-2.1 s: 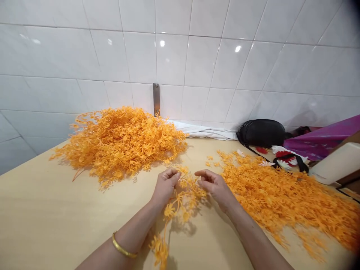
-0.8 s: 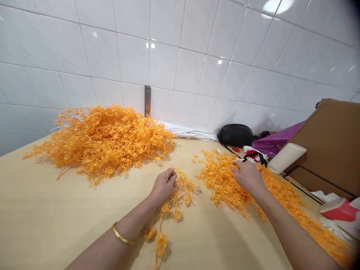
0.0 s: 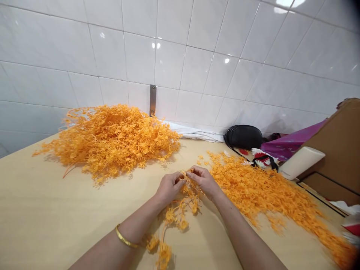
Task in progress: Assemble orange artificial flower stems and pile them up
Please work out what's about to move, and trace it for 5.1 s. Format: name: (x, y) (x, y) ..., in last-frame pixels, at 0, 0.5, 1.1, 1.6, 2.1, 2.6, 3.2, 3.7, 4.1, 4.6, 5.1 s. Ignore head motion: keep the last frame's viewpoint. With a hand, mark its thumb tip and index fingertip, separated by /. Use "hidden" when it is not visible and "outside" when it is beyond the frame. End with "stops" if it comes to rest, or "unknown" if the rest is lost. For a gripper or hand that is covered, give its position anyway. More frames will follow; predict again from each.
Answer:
left hand: (185, 181)/(185, 184) (182, 179)/(180, 186) (182, 180)/(188, 184) (179, 186)/(179, 192) (180, 182)/(186, 182) (179, 185)/(182, 192) (182, 178)/(178, 185) (180, 183)/(181, 189) (180, 182)/(183, 188) (181, 181)/(184, 186) (178, 174)/(177, 180)
right hand: (188, 172)/(189, 178) (249, 162)/(250, 162) (188, 169)/(190, 178) (214, 158)/(213, 163) (223, 167)/(219, 169) (193, 171)/(196, 179) (243, 173)/(243, 173) (185, 182)/(184, 180) (221, 156)/(222, 164) (205, 171)/(208, 173) (241, 149)/(242, 153)

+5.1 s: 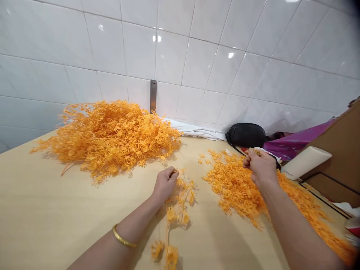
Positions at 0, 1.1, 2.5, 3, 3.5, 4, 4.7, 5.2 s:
orange artificial flower stem: (175, 211) (185, 206) (178, 210) (176, 222) (171, 215) (176, 221) (181, 214) (181, 220)
left hand: (178, 173)/(177, 179) (176, 171)/(169, 168) (180, 173)/(178, 172) (177, 173)/(176, 162) (181, 186)/(177, 181) (186, 186)/(188, 177) (179, 177)/(178, 184) (183, 180)/(181, 187)
right hand: (244, 149)/(245, 153) (191, 172)/(195, 180) (241, 157)/(240, 160) (222, 174)/(217, 174) (182, 178)/(183, 176) (186, 177)/(186, 174) (241, 157)/(241, 159) (192, 172)/(198, 180)

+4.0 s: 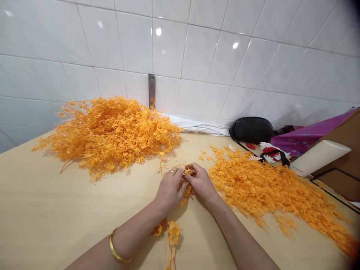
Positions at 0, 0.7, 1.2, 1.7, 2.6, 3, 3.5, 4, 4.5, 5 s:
orange artificial flower stem: (174, 219) (179, 212) (179, 218) (180, 220) (178, 218) (182, 220) (179, 223) (179, 220) (183, 219) (184, 216)
left hand: (185, 183)/(188, 174) (178, 174)/(177, 181) (182, 177)/(180, 184) (180, 175)/(177, 183) (182, 176)/(177, 185) (184, 174)/(179, 184) (183, 175)/(182, 180) (180, 174)/(180, 179) (182, 172)/(177, 173) (185, 170)/(180, 176)
right hand: (186, 174)/(185, 171) (245, 153)/(245, 155) (191, 169)/(198, 177) (261, 145)/(262, 147) (187, 168)/(192, 177) (191, 164)/(193, 169) (186, 168)/(185, 175) (181, 177)/(184, 176) (182, 176)/(182, 177) (186, 168)/(189, 177)

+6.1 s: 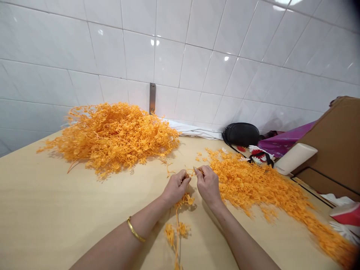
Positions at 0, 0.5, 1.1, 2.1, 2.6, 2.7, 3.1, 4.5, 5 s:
orange artificial flower stem: (179, 213) (177, 218) (170, 221) (184, 195) (174, 197) (173, 197) (172, 198) (179, 188) (181, 179)
left hand: (191, 177)/(187, 184) (185, 171)/(188, 176) (166, 159)/(169, 166) (182, 170)/(178, 170) (184, 170)/(181, 175) (184, 168)/(179, 176) (176, 162)/(176, 171) (172, 161)/(167, 166) (173, 162)/(172, 165)
right hand: (195, 169)/(196, 177) (254, 171)/(252, 168) (176, 191)/(187, 198) (187, 167)/(185, 166) (189, 166)/(191, 172) (191, 165)/(193, 172) unknown

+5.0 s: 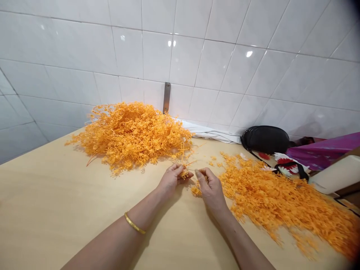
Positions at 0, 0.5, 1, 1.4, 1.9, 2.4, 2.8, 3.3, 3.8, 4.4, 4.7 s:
orange artificial flower stem: (193, 185) (200, 189) (203, 201) (207, 218) (206, 217) (197, 207) (196, 197) (195, 198) (191, 200) (184, 200) (183, 195)
small orange flower sprig: hidden hidden hidden hidden hidden hidden (218, 254) (218, 254) (218, 254) (221, 232) hidden
left hand: (185, 165)/(184, 169) (193, 173)/(189, 164) (197, 184)/(196, 187) (193, 188)/(198, 188) (196, 184)/(202, 179) (197, 193)/(195, 199) (194, 181)/(193, 181) (196, 181)/(193, 185) (199, 185)/(196, 190) (189, 176)/(187, 184) (183, 169)/(182, 177)
right hand: (197, 173)/(195, 175) (199, 169)/(200, 176) (198, 172)/(199, 179) (262, 158)/(258, 170) (235, 241)/(230, 220) (204, 233)/(198, 225) (206, 179)/(203, 178) (195, 178)/(190, 180) (217, 174)/(216, 185) (214, 239)/(210, 228) (216, 189)/(212, 191)

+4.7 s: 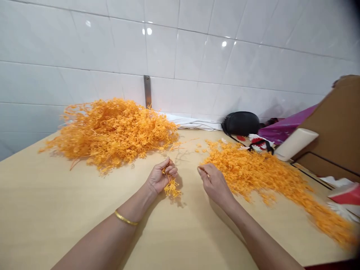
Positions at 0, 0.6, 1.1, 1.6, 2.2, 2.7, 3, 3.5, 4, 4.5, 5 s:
orange artificial flower stem: (172, 180) (172, 171) (182, 173) (185, 174) (185, 173) (183, 175) (181, 173) (182, 175) (181, 178) (173, 173) (183, 180)
left hand: (169, 158)/(169, 165) (166, 157)/(169, 159) (178, 163)/(179, 164) (182, 169)/(179, 171) (178, 162)/(177, 162) (183, 167)/(181, 174) (179, 165)/(179, 168) (182, 167)/(182, 172) (187, 169)/(186, 174) (179, 164)/(179, 168) (190, 173)/(188, 179)
right hand: (199, 170)/(196, 172) (175, 176)/(176, 177) (183, 177)/(182, 173) (186, 167)/(186, 169) (184, 168)/(183, 168) (182, 169)/(180, 170) (185, 165)/(186, 171) (181, 169)/(179, 174) (188, 164)/(191, 171) (186, 162)/(189, 168) (199, 171)/(205, 182)

